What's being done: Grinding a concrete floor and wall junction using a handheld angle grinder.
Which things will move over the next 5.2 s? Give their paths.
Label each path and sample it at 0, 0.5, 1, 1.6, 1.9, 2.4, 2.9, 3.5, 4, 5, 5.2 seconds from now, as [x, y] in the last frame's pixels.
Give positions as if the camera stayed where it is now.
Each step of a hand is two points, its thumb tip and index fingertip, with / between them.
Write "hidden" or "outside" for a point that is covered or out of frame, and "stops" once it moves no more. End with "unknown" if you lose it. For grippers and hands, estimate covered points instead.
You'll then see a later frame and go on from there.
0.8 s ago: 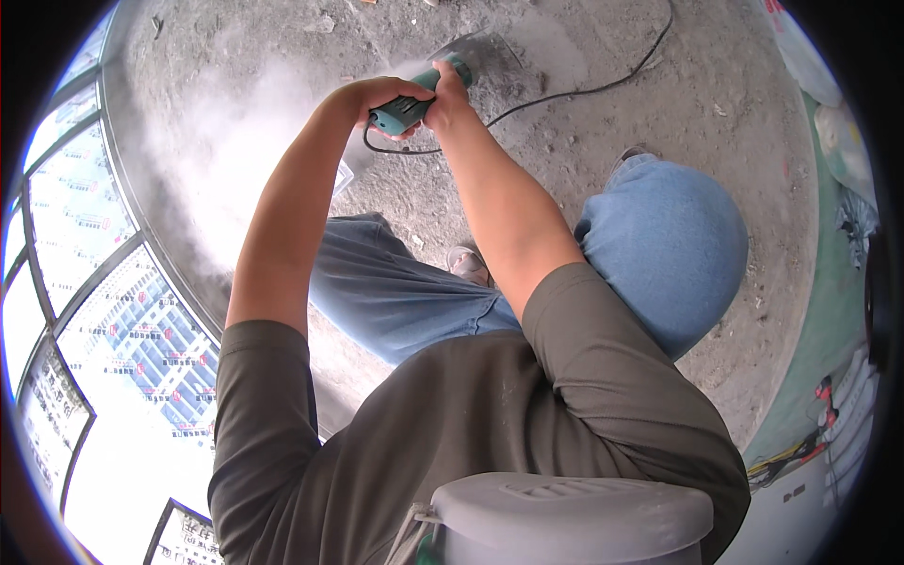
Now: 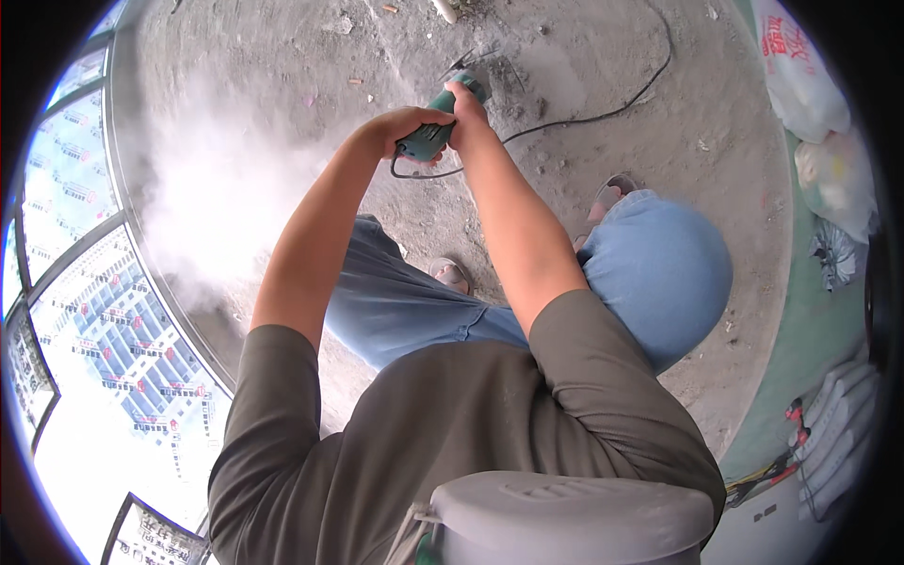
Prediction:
teal angle grinder: [441, 116] [540, 126] [566, 132] [560, 143] [521, 155] [493, 155] [499, 149] [500, 147] [514, 133] [653, 57] [694, 38]
left hand: [454, 117]/[449, 136] [553, 143]/[555, 153] [584, 158]/[587, 157] [574, 163]/[575, 165] [533, 174]/[523, 174] [501, 169]/[489, 179] [507, 159]/[494, 169] [506, 158]/[494, 170] [511, 201]/[487, 187] [313, 242]/[319, 244] [257, 244]/[264, 246]
right hand: [454, 83]/[448, 98] [530, 94]/[535, 108] [559, 84]/[557, 107] [547, 105]/[549, 126] [521, 127]/[512, 141] [502, 125]/[488, 138] [512, 117]/[499, 128] [510, 117]/[500, 128] [518, 102]/[515, 114] [636, 18]/[638, 35] outside/[693, 18]

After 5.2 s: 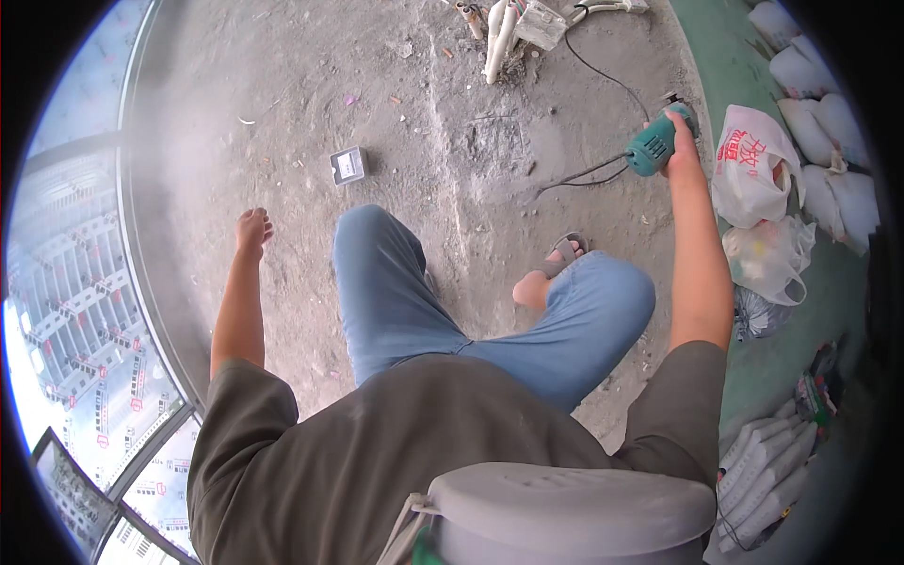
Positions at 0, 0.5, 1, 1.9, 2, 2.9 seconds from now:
teal angle grinder: [660, 140] [825, 280] hidden hidden hidden hidden
black power cord with plug: [621, 85] [621, 85] [669, 179] [685, 118] [699, 115] hidden
left hand: [269, 205]/[274, 209] [375, 61]/[349, 86] [565, 45]/[536, 31] [564, 15]/[560, 25] outside unknown
right hand: [672, 114]/[666, 125] [840, 259]/[815, 256] unknown

